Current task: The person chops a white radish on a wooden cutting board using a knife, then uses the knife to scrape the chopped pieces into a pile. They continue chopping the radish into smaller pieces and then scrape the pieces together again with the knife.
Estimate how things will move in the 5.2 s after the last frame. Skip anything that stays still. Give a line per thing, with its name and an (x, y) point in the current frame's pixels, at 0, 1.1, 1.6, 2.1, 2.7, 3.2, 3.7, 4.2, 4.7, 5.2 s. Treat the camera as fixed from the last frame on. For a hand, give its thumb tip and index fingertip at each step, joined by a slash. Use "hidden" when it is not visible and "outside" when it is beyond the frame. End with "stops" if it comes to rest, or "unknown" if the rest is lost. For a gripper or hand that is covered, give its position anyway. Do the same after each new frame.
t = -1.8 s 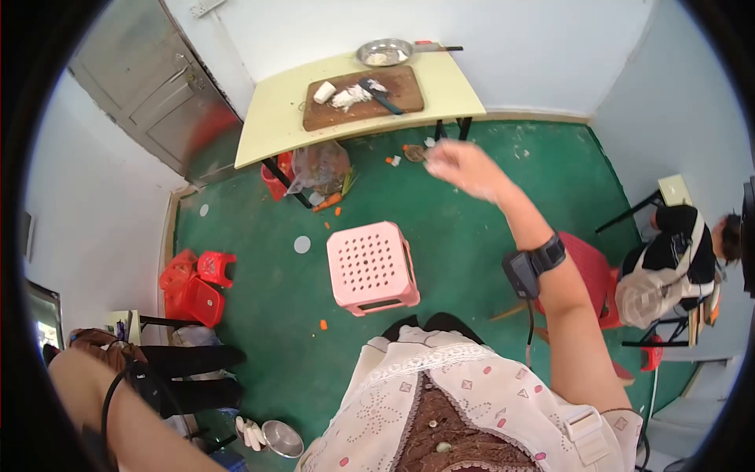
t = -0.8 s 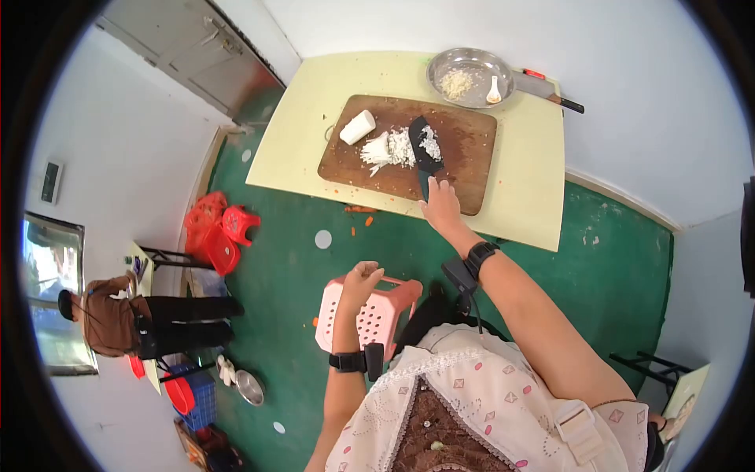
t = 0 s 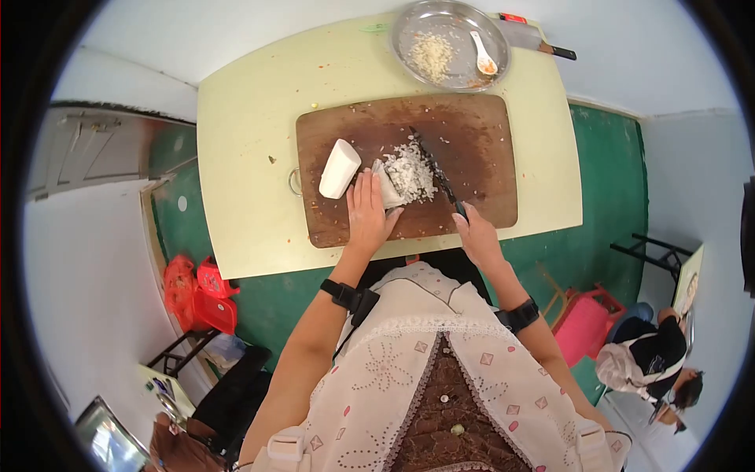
black kitchen knife with teal handle: (439, 173) (412, 176) (406, 188) (404, 181) (400, 172) (395, 176) (407, 190) (402, 172) (411, 194) (415, 164)
right hand: (457, 214)/(462, 206) (435, 217)/(444, 207) (434, 228)/(441, 216) (426, 214)/(433, 204) (423, 206)/(434, 201) (417, 206)/(427, 199) (428, 222)/(438, 213) (423, 207)/(434, 205) (427, 224)/(440, 223) (434, 199)/(440, 197)

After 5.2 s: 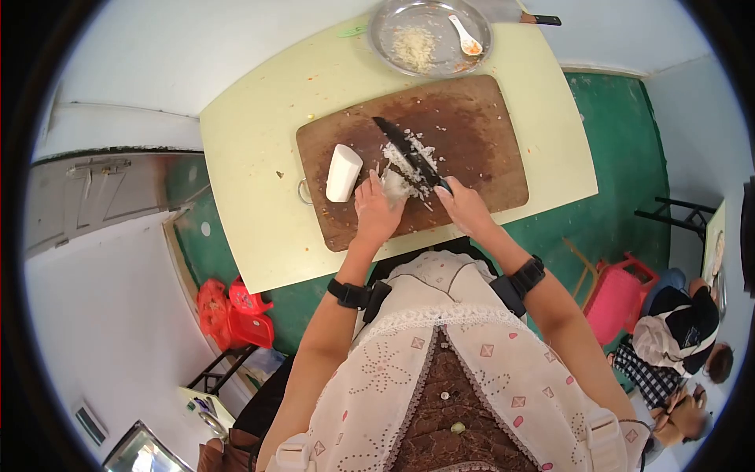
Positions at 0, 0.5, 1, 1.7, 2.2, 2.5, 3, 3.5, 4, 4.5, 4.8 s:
black kitchen knife with teal handle: (413, 157) (441, 144) (441, 153) (454, 174) (452, 168) (451, 166) (430, 192) (430, 186) (415, 206) (406, 201) (402, 194)
white radish chunk: (343, 173) (344, 170) (332, 167) (326, 160) (316, 155) (324, 144) (320, 150) stops
left hand: (400, 198)/(373, 170) (348, 171)/(332, 157) (343, 182)/(318, 152) (340, 176)/(318, 150) (325, 169)/(297, 147) (329, 159)/(304, 135) (398, 209)/(387, 184) (398, 204)/(383, 182) (399, 200)/(392, 189) stops
right hand: (438, 189)/(444, 185) (462, 170)/(460, 178) (463, 178)/(462, 185) (464, 184)/(463, 189) (464, 180)/(463, 181) (464, 180)/(464, 182) (447, 211)/(448, 194) (446, 205)/(449, 188) (443, 229)/(436, 206) (446, 233)/(429, 205) (443, 228)/(421, 200)

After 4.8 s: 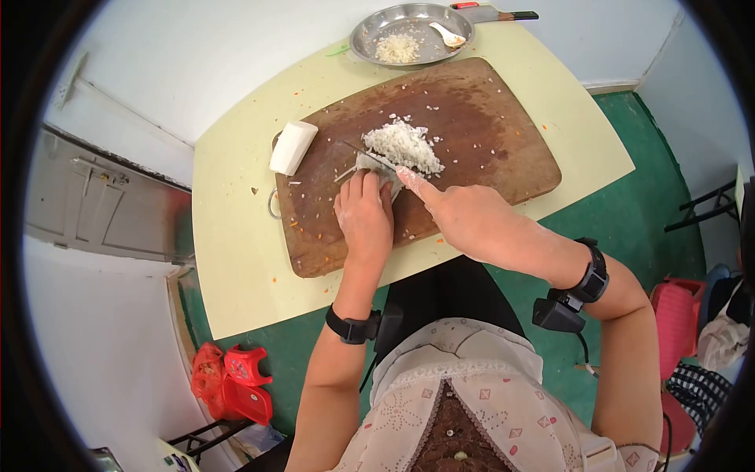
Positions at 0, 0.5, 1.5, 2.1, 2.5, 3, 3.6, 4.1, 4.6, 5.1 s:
black kitchen knife with teal handle: (380, 160) (400, 159) (376, 155) (374, 151) (376, 143) (366, 137) (366, 133) (366, 146) (396, 137) (403, 140)
left hand: (384, 189)/(375, 177) (365, 179)/(355, 169) (362, 168)/(365, 163) (348, 170)/(352, 161) (349, 170)/(351, 161) (344, 168)/(346, 161) (342, 170)/(342, 159) (342, 171)/(342, 160) (336, 154)/(338, 143) (349, 161)/(351, 151)
right hand: (450, 214)/(408, 168) (434, 177)/(425, 149) (422, 180)/(427, 174) (411, 172)/(426, 165) (411, 162)/(425, 156) (407, 163)/(416, 159) (406, 161)/(416, 160) (403, 164)/(414, 160) (422, 158)/(436, 158) (431, 161)/(445, 162)

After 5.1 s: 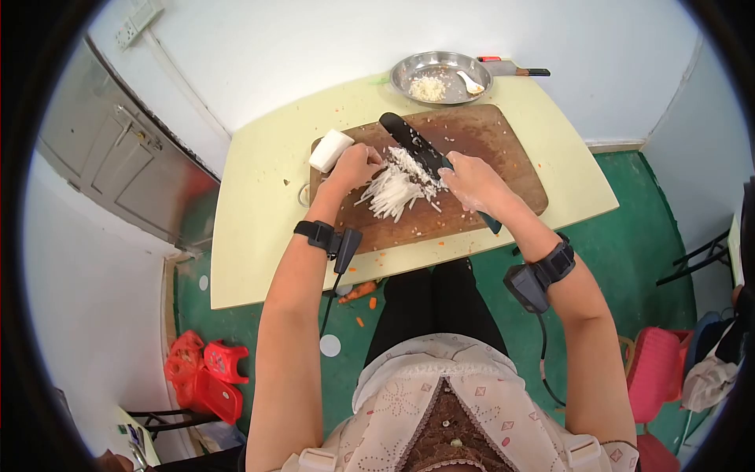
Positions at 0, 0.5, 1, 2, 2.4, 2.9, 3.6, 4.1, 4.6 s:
black kitchen knife with teal handle: (425, 153) (431, 156) (412, 165) (405, 168) (403, 172) (407, 166) (402, 168) (403, 176) (399, 175)
left hand: (376, 170)/(379, 163) (384, 161)/(386, 156) (404, 193)/(384, 174) (398, 192)/(384, 176) (398, 193)/(387, 180) (395, 190)/(384, 176) (401, 194)/(389, 188) stops
right hand: (444, 172)/(454, 175) (449, 174)/(458, 177) (444, 191)/(443, 174) (442, 190)/(445, 185) (431, 196)/(440, 193) (440, 185)/(445, 184) (430, 188)/(433, 188) (442, 203)/(444, 200) (427, 201)/(433, 196)

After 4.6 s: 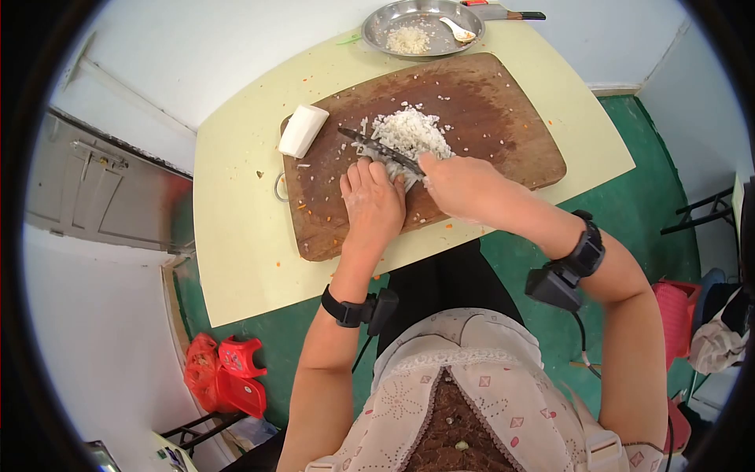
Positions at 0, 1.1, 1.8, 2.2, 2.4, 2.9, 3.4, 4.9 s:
black kitchen knife with teal handle: (389, 153) (391, 157) (418, 136) (439, 145) (446, 141) (445, 143) (445, 140) (462, 129)
bunch of white radish strips: (392, 169) (390, 172) (389, 181) (385, 180) (385, 180) (397, 176) (384, 181) (373, 177)
left hand: (398, 179)/(382, 171) (400, 184)/(384, 173) (397, 192)/(380, 169) (423, 234)/(431, 221) (426, 227)/(431, 220) (398, 199)/(401, 186) (439, 233)/(448, 226) (430, 182)/(427, 176)
right hand: (429, 183)/(436, 175) (444, 180)/(445, 178) (448, 153)/(456, 152) (462, 159)/(469, 165) (468, 155)/(473, 162) (469, 158)/(473, 164) (469, 158)/(472, 164) (479, 149)/(482, 153)

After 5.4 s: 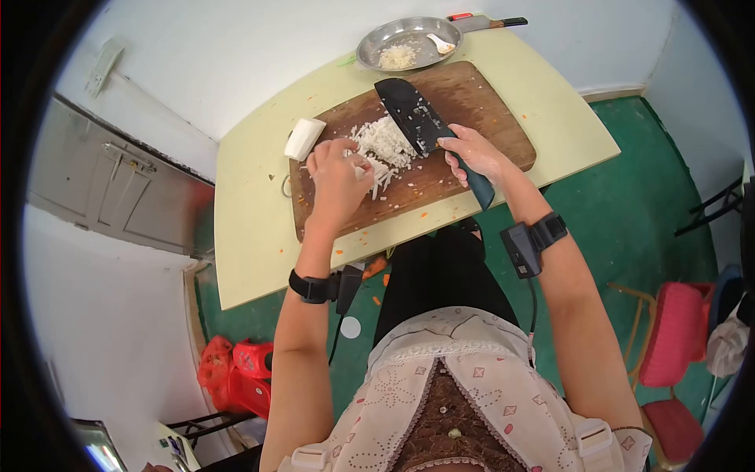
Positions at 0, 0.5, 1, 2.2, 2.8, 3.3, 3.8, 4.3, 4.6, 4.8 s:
black kitchen knife with teal handle: (422, 126) (406, 130) (375, 156) (369, 160) (370, 156) (362, 161) (367, 158) (365, 161) (361, 164) (353, 156)
bunch of white radish strips: (368, 173) (368, 172) (360, 167) (356, 169) (355, 166) stops
left hand: (368, 171)/(365, 167) (376, 180)/(364, 170) stops
right hand: (440, 142)/(443, 145) (431, 152)/(440, 155) (412, 187)/(398, 151) (407, 188)/(385, 151) (411, 178)/(386, 147) (411, 188)/(382, 157) (404, 176)/(379, 146) (406, 181)/(380, 149) (411, 189)/(381, 157) (399, 185)/(370, 154)

